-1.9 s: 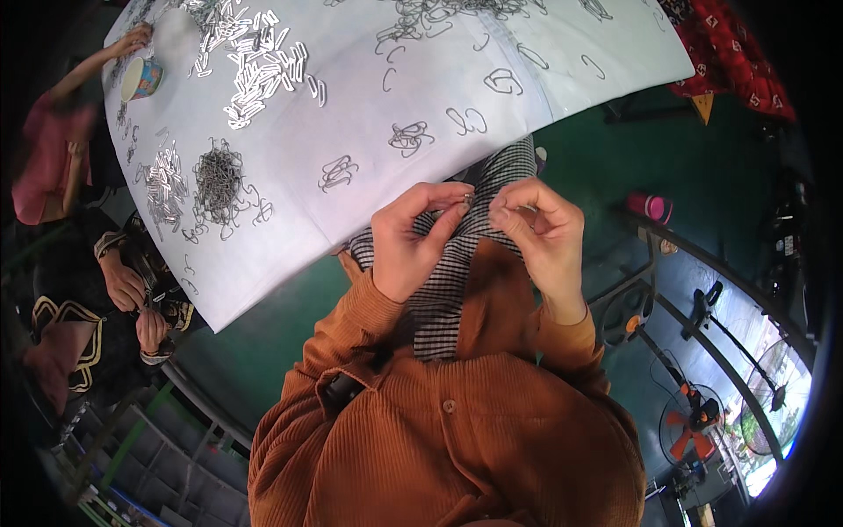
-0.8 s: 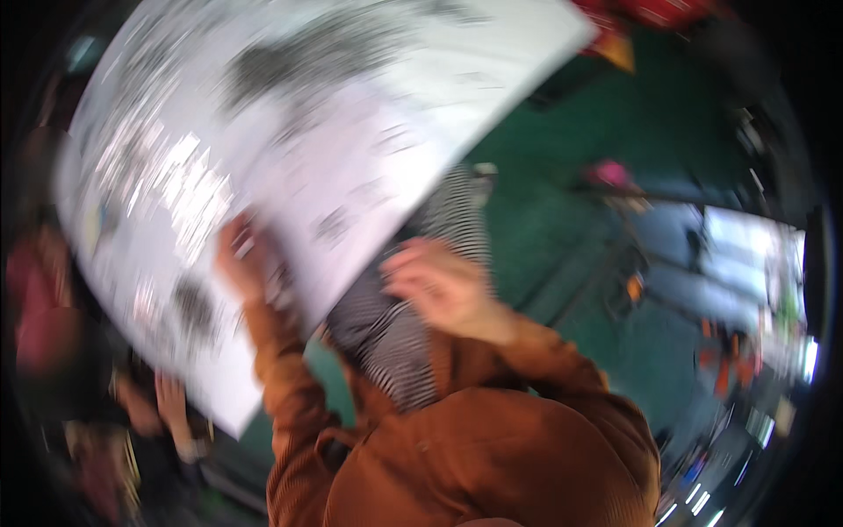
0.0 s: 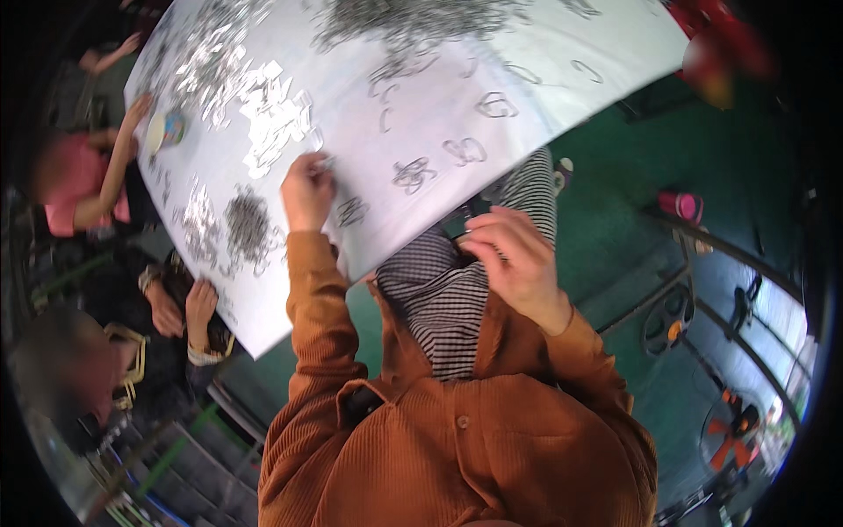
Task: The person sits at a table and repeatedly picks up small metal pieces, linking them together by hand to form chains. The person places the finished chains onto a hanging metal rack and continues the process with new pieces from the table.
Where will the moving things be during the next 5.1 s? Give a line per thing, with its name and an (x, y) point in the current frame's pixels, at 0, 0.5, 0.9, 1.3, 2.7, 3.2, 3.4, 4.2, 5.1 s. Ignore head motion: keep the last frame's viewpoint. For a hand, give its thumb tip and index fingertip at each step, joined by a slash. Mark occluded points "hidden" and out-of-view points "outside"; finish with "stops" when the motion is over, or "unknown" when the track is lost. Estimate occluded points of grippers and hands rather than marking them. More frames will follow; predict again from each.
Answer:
bunch of small metal pieces: (461, 238) (468, 223) (467, 228) (466, 229) (465, 230) (468, 224) (465, 224) (473, 224) (462, 222)
shiny flat metal clip: (320, 166) (460, 208) (462, 218) (460, 216) hidden hidden hidden hidden hidden
shiny flat metal clip: hidden hidden hidden hidden hidden hidden (317, 140) (317, 140) (447, 207)
left hand: (323, 173)/(322, 159) (456, 216)/(455, 200) (459, 226)/(457, 215) (456, 225)/(453, 215) (459, 239)/(458, 227) (463, 234)/(450, 206) unknown
right hand: (472, 241)/(478, 237) (474, 233)/(482, 227) (477, 232)/(485, 229) (475, 230)/(483, 230) (481, 169)/(475, 168) (474, 222)/(476, 215) (471, 221)/(473, 215) (487, 230)/(488, 226) (472, 225)/(476, 222)

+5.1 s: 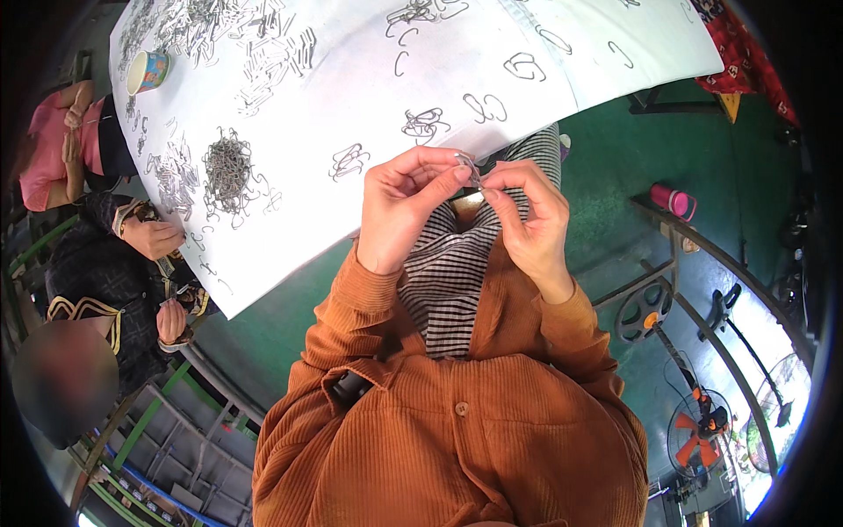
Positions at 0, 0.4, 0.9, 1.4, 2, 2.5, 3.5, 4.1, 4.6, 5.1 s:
bunch of small metal pieces: (477, 183) (484, 194) (485, 198) (478, 194) (478, 190) (486, 186) (481, 196) (471, 190) (478, 189) (503, 208)
dark wire hook: (398, 62) (398, 62) (398, 62) (410, 86) (482, 146) (491, 176) hidden hidden hidden hidden
shiny flat metal clip: hidden hidden hidden hidden hidden hidden (308, 61) (469, 170) (471, 173) hidden
left hand: (462, 175)/(464, 160) (474, 202)/(480, 189) (477, 206)/(479, 193) (471, 203)/(474, 191) (473, 199)/(473, 188) (477, 202)/(469, 168) (313, 73)/(313, 63) (463, 180)/(468, 163) (467, 184)/(469, 168) (493, 215)/(505, 203)
right hand: (485, 188)/(491, 184) (476, 113)/(469, 108) (425, 67)/(422, 63) (425, 81)/(432, 77) (497, 142)/(494, 138) (495, 186)/(497, 177) (488, 202)/(494, 196) (480, 197)/(485, 189) (486, 194)/(493, 189) (472, 24)/(464, 13)

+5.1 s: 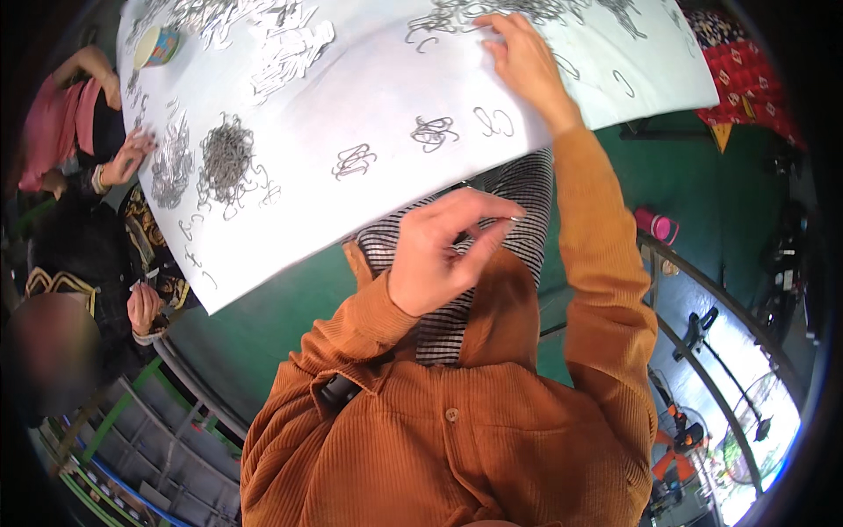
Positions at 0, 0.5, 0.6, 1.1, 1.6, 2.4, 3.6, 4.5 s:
bunch of small metal pieces: (512, 219) (511, 233) (509, 238) (523, 247) (524, 251) (522, 257) (516, 264) (488, 237)
dark wire hook: hidden hidden hidden hidden (379, 88) (409, 91) hidden hidden
small tangle of wire hooks: hidden hidden hidden (440, 43) (440, 43) hidden (411, 61) (414, 63)
left hand: (501, 225)/(515, 214) (498, 241)/(508, 228) (497, 244)/(506, 233) (507, 254)/(517, 244) (509, 258)/(519, 248) (508, 260)/(517, 251) (499, 268)/(513, 260) (476, 241)/(486, 231)
right hand: (493, 42)/(487, 30) (398, 130)/(396, 128) (382, 129)/(374, 126) (478, 42)/(467, 38) (460, 49)/(440, 39) (414, 81)/(412, 76) (427, 62)/(426, 60) (447, 79)/(437, 74)

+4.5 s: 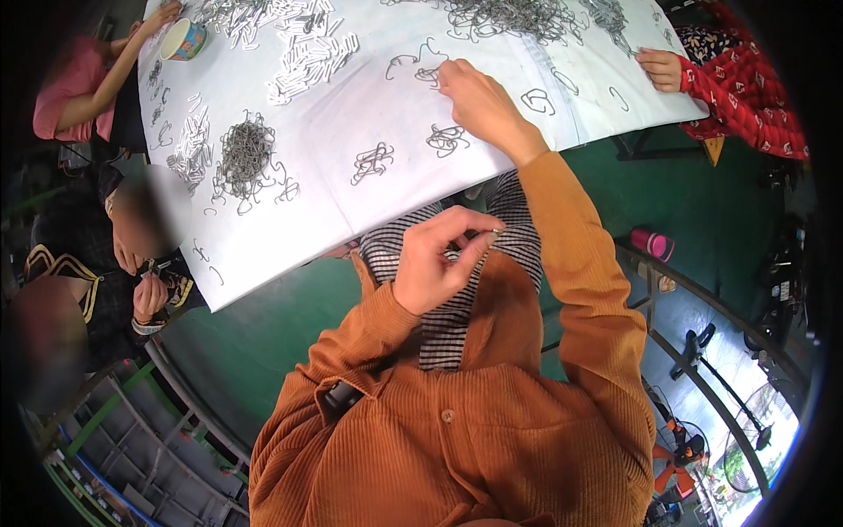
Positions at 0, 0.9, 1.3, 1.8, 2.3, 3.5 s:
bunch of small metal pieces: (497, 232) (506, 207) (508, 206) (515, 214) (490, 206) (508, 200)
shiny flat metal clip: hidden hidden hidden (329, 79) (444, 140) hidden
left hand: (486, 236)/(495, 227) (499, 215)/(489, 177) (500, 214)/(495, 182) (335, 85)/(335, 74) (438, 152)/(439, 129) (493, 211)/(505, 197)
right hand: (458, 93)/(449, 88) (517, 206)/(516, 203) (514, 205)/(518, 199) (516, 216)/(520, 214) (497, 208)/(501, 205) (425, 50)/(418, 47)

